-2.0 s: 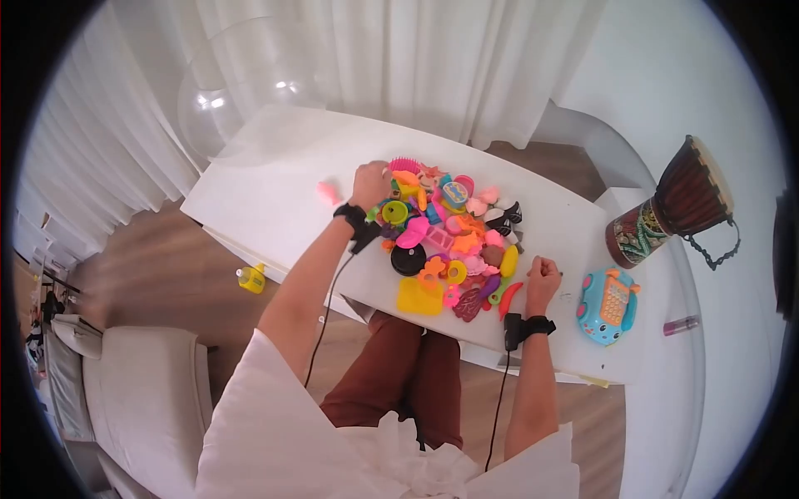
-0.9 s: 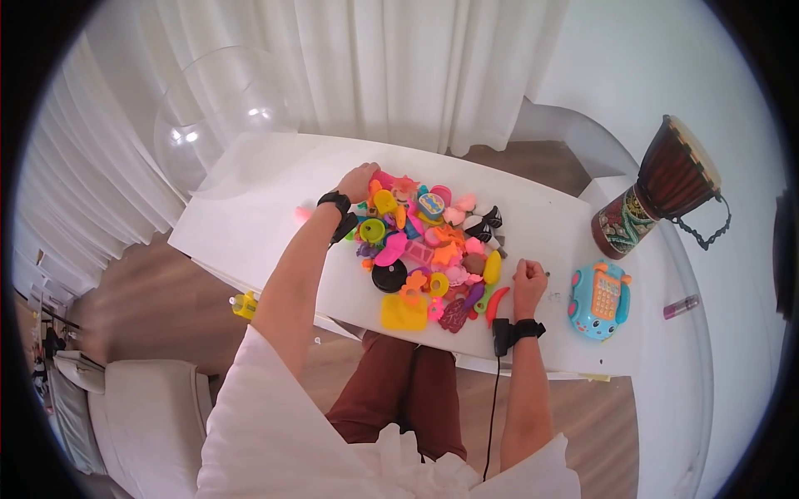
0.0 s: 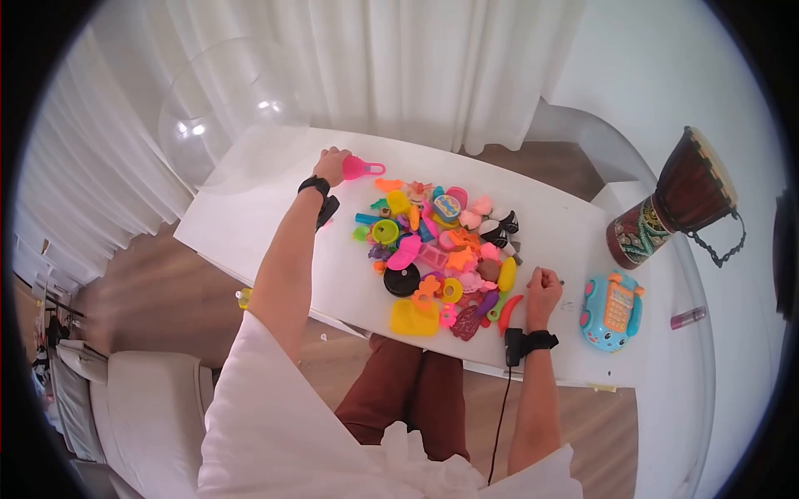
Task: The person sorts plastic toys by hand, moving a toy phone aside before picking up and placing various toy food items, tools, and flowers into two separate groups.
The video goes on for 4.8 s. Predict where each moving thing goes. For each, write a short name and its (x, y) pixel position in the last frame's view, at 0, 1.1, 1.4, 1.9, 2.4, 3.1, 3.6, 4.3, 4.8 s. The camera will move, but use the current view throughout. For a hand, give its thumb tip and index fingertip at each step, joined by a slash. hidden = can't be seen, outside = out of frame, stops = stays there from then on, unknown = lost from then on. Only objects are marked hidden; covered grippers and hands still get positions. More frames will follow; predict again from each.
orange star-shaped toy flower: (418, 192) (418, 192) (418, 192) (418, 192) (420, 183) (329, 181) (334, 185) stops
left hand: (341, 169)/(350, 156) (309, 190)/(315, 179) (319, 217)/(320, 208) (409, 174)/(400, 177) (405, 178)/(402, 179) (321, 186)/(323, 187) stops

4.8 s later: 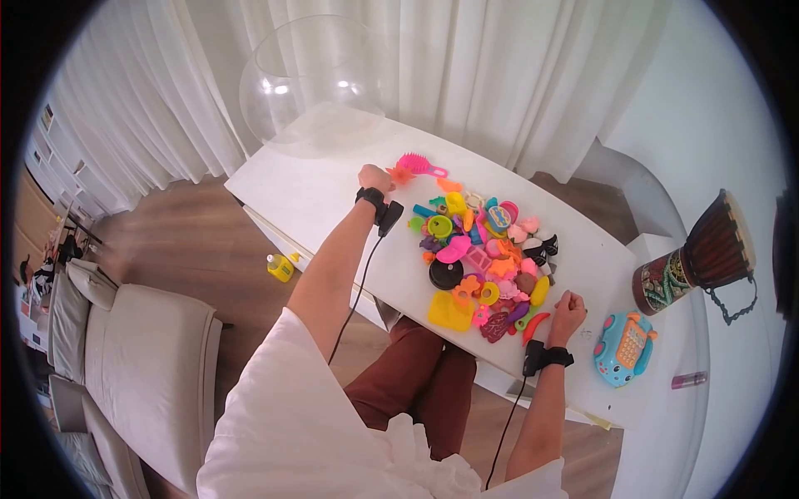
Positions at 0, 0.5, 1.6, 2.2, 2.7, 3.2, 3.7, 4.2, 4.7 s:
teal plastic stick: (424, 211) (424, 211) (424, 211) (424, 211) (425, 211) (422, 211) (415, 200) (413, 191) (411, 187)
left hand: (383, 174)/(385, 179) (380, 171)/(380, 176) (385, 188)/(380, 182) (415, 213)/(422, 204) (413, 213)/(422, 206) (410, 216)/(416, 209) (393, 211)/(397, 204) (409, 209)/(402, 207) (410, 204)/(402, 197)

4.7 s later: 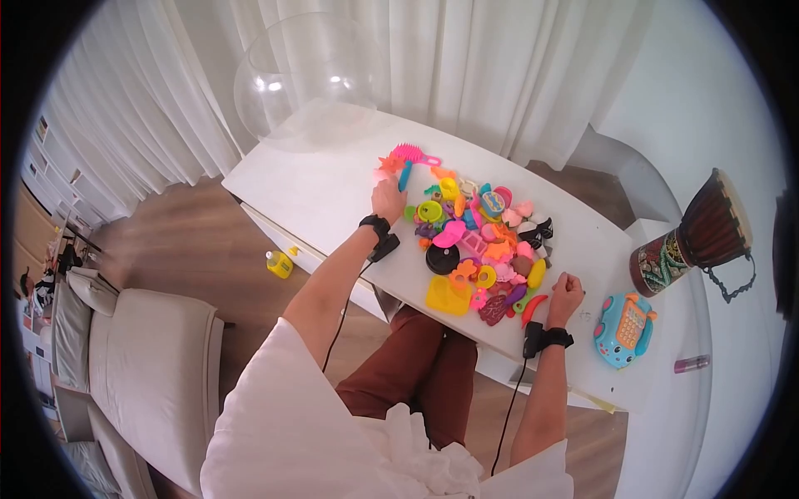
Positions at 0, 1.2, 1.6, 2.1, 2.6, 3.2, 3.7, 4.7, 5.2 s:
lime green toy cup: (429, 211) (429, 211) (434, 209) (372, 191) (364, 182) stops
round pink picture toy: hidden hidden hidden (425, 215) (425, 215) (425, 215) (425, 215) (422, 211) (412, 197)
left hand: (404, 193)/(396, 186) (420, 220)/(415, 200) (438, 220)/(431, 201) (376, 200)/(366, 183) (367, 190)/(358, 171) (370, 191)/(360, 171) (379, 215)/(374, 198) (405, 216)/(403, 210) (405, 221)/(404, 216)

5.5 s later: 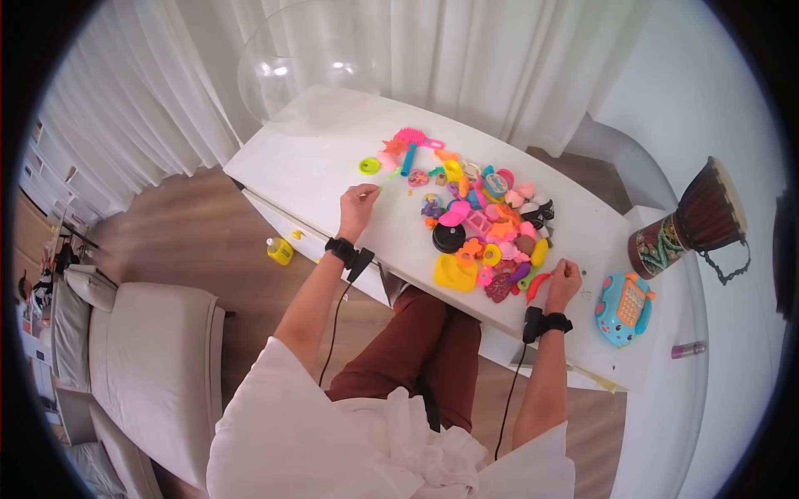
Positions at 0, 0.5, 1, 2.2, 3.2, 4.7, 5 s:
round pink picture toy: (417, 177) (417, 177) (417, 177) (412, 173) (346, 170) (355, 178) (355, 178)
left hand: (376, 192)/(375, 188) (369, 181)/(374, 180) (372, 175)/(377, 174) (416, 178)/(415, 171) (347, 171)/(347, 173) (411, 191)/(403, 191) (408, 193)/(401, 193)

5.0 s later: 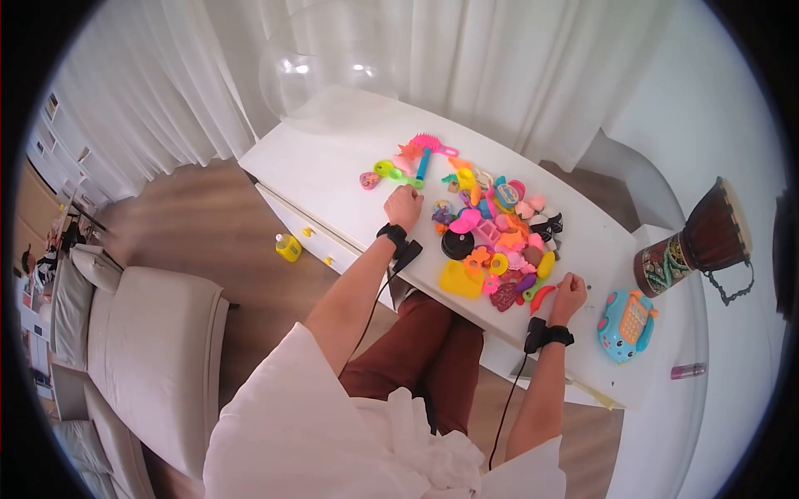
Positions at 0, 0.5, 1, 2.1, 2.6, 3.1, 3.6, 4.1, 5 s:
small purple toy figure: (439, 216) (439, 216) (439, 216) (405, 195) (384, 177) stops
left hand: (420, 198)/(414, 197) (379, 162)/(378, 164) (385, 164)/(385, 166) (401, 201)/(400, 201) (378, 186)/(378, 180) (378, 185)/(377, 177) (375, 193)/(371, 195) (398, 209)/(390, 216) (398, 209)/(393, 217)

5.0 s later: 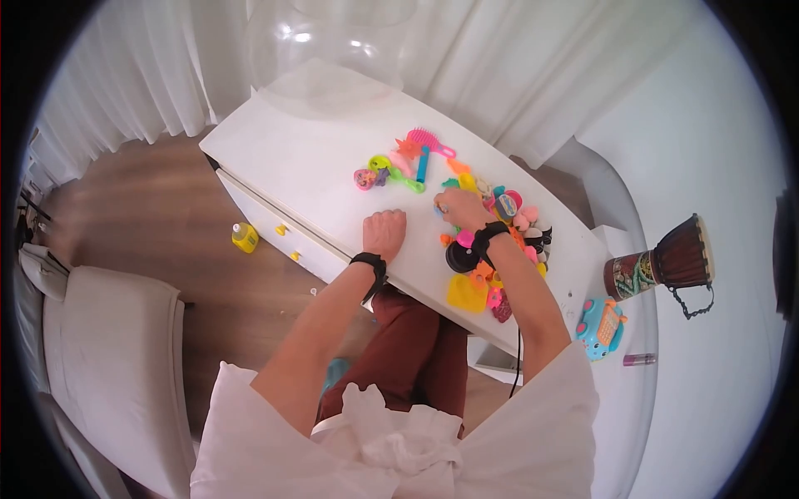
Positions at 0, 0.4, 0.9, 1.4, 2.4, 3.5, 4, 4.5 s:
round blue picture toy: (441, 207) (440, 174) (436, 160) stops
flat orange toy food piece: (458, 167) (458, 167) (458, 167) (458, 167) (453, 165) (433, 170) (430, 171) (433, 177)
right hand: (448, 211)/(444, 209) (440, 178)/(441, 167) (434, 168)/(435, 159) (458, 160)/(462, 151) (458, 171)/(462, 166) (427, 171)/(441, 170) (425, 170)/(435, 165) (475, 176)/(480, 173)

